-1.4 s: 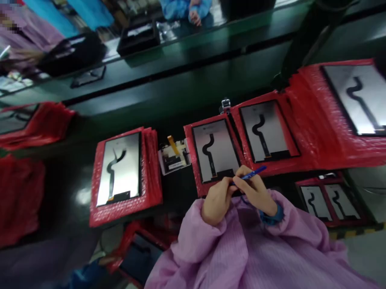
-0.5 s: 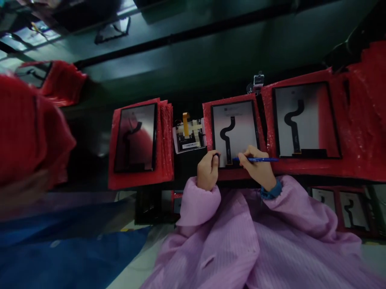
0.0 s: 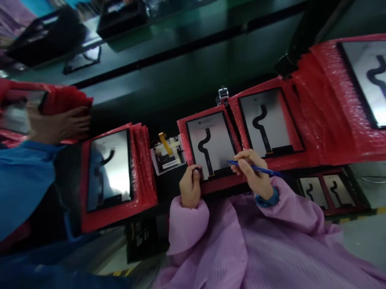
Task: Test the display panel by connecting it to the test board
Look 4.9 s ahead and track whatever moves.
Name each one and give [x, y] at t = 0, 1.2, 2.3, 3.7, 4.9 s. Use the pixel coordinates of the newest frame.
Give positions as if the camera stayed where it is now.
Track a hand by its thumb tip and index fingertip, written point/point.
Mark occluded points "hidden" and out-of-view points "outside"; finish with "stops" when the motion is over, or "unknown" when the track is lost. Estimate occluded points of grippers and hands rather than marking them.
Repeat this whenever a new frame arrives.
blue pen: [256, 168] [295, 171] [212, 117] [229, 121] [229, 121]
left hand: [196, 169]/[200, 168] [237, 190]/[242, 187] [199, 173]/[196, 161] [167, 132]/[173, 133] [180, 142]/[184, 147]
right hand: [238, 158]/[236, 162] [272, 167]/[276, 174] [207, 131]/[211, 131] [200, 148]/[200, 131] [185, 147]/[192, 150]

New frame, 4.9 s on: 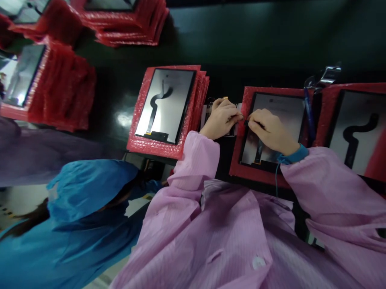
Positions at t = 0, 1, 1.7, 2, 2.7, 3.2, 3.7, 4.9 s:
display panel with flex cable: [274, 131] [274, 131] [275, 131] [277, 132] [274, 138] [274, 138] [274, 138] [294, 125]
left hand: [241, 114]/[239, 121] [244, 116]/[239, 124] [244, 118]/[238, 124] [234, 108]/[234, 107] [232, 134]/[233, 123] [234, 134]/[232, 123] [237, 136]/[230, 124] unknown
right hand: [249, 121]/[252, 128] [245, 123]/[247, 128] [243, 124]/[245, 129] [261, 119]/[254, 116] [285, 165]/[287, 154] [284, 167]/[286, 155] [282, 167]/[287, 155] [250, 176]/[261, 141]

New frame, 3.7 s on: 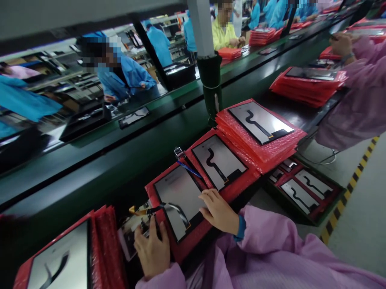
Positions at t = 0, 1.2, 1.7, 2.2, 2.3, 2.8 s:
display panel with flex cable: [181, 201] [150, 208] [134, 222] [126, 222] [130, 218] [138, 218]
right hand: [201, 209]/[197, 199] [142, 271]/[139, 236] [141, 262]/[142, 235] [156, 231]/[155, 205] [153, 238]/[154, 211] [145, 236]/[133, 193]

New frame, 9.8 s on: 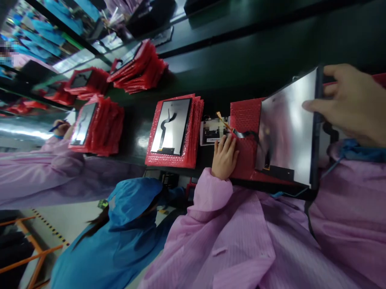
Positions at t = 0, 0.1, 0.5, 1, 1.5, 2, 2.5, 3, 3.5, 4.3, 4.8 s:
display panel with flex cable: hidden [291, 128] [264, 134] [264, 134] [264, 134] [264, 134] [264, 134] [264, 134] [261, 136] [252, 128] [170, 127]
red bubble-wrap sleeve: [256, 140] [256, 140] [256, 140] [256, 140] [256, 140] [256, 140] [256, 140] [256, 140] [260, 143] [248, 130] [170, 132]
left hand: [237, 150]/[236, 139] [236, 150]/[237, 139] [238, 150]/[236, 139] [230, 125]/[232, 121] [230, 121]/[231, 123] [229, 126]/[233, 122] [230, 127]/[233, 119] [207, 119]/[201, 108] [255, 163]/[237, 142] [219, 154]/[220, 146] [150, 136]/[151, 139]

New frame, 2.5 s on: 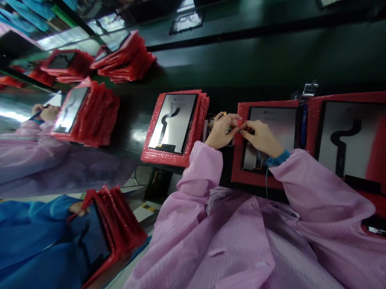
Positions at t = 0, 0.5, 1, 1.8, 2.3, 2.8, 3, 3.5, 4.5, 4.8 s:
display panel with flex cable: [270, 139] [270, 139] [265, 140] [263, 132] [172, 122] [172, 126] stops
red bubble-wrap sleeve: [268, 144] [268, 144] [265, 147] [261, 134] [172, 128] stops
display panel on red bubble-wrap sleeve: [354, 144] [354, 144] [354, 144] [354, 144] [354, 144] [354, 144] [354, 144] [367, 148] [326, 147] [268, 147]
left hand: [236, 128]/[240, 121] [215, 118]/[209, 106] [258, 168]/[241, 145] [227, 157]/[226, 148] [150, 130]/[151, 133] [173, 149]/[152, 142] [179, 149]/[158, 147] [278, 173]/[274, 159] [296, 176]/[281, 150] [256, 163]/[247, 145]
right hand: [240, 132]/[239, 133] [258, 117]/[253, 123] [278, 105]/[272, 107] [314, 90]/[319, 67] [255, 124]/[254, 112] [249, 139]/[245, 134] [264, 133]/[258, 125] [319, 188]/[322, 178] unknown

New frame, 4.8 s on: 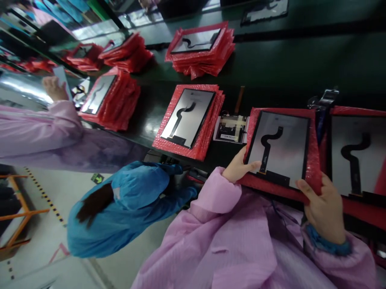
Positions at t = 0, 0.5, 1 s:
left hand: [265, 161]/[257, 145] [253, 166]/[254, 157] [252, 167]/[254, 156]

